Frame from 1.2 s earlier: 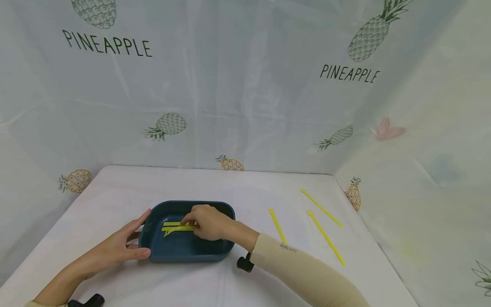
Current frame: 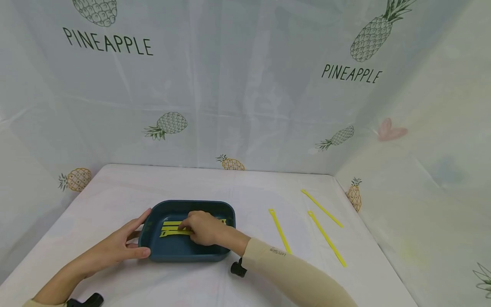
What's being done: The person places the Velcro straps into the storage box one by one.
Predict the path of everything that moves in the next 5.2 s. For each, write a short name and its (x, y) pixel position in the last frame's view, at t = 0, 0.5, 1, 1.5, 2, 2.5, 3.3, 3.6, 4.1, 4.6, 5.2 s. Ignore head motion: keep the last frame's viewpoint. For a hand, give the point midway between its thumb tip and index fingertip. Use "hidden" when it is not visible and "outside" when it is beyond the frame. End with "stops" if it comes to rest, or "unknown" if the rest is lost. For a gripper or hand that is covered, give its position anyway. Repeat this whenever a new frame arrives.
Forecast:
yellow Velcro strap: (282, 235) (282, 235) (282, 235) (282, 235) (282, 235) (282, 235) (286, 232) (287, 230) (287, 229) stops
right hand: (183, 235) (183, 235) (183, 235) (193, 227) (245, 210) (275, 216) (283, 226) stops

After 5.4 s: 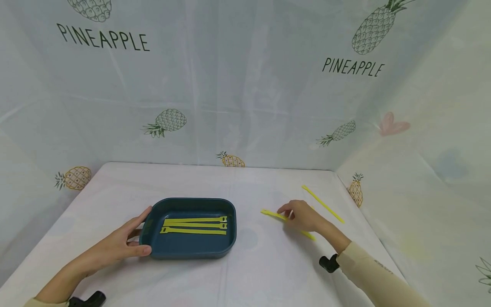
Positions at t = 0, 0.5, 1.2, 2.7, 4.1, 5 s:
yellow Velcro strap: (288, 220) (282, 211) (252, 200) (193, 217) (190, 235) (190, 236)
right hand: (285, 221) (279, 211) (247, 200) (189, 219) (184, 238) (183, 240)

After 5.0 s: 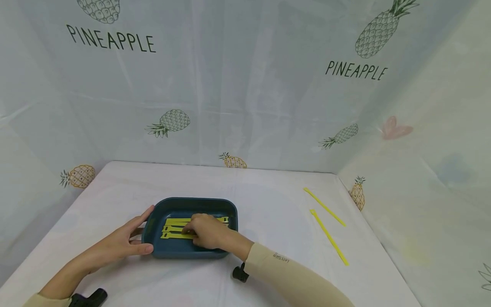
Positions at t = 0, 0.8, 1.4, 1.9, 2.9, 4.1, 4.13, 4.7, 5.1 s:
right hand: (185, 239) (189, 235) (234, 201) (291, 181) (319, 196) (322, 204) (322, 204) (322, 204) (323, 200)

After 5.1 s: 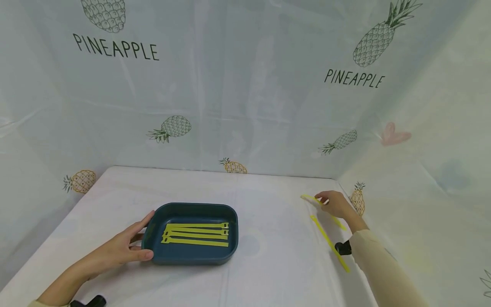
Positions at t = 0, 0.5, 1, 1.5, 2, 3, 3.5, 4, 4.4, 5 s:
yellow Velcro strap: (324, 207) (315, 196) (294, 190) (269, 191) (232, 195) (198, 219) (194, 230) (190, 233) (191, 236) (191, 239)
right hand: (323, 205) (312, 194) (291, 191) (264, 191) (227, 195) (193, 223) (186, 236) (183, 238) stops

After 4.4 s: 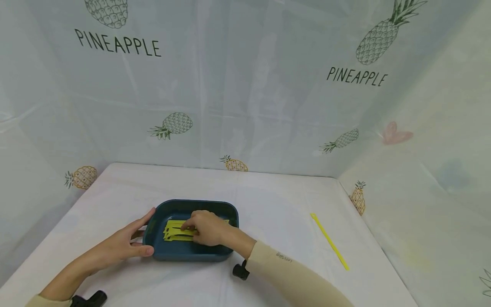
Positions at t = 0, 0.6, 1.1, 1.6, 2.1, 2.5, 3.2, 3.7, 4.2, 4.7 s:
right hand: (185, 237) (185, 238) (186, 238) (211, 221) (267, 204) (298, 211) (329, 231) stops

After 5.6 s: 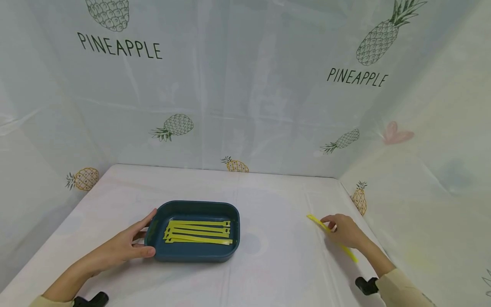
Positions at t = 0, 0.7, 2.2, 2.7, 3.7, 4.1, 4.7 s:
yellow Velcro strap: (333, 235) (315, 217) (234, 193) (212, 202) (200, 221) (198, 224) (196, 224)
right hand: (328, 232) (310, 216) (226, 193) (204, 203) (193, 224) (192, 228) (191, 231)

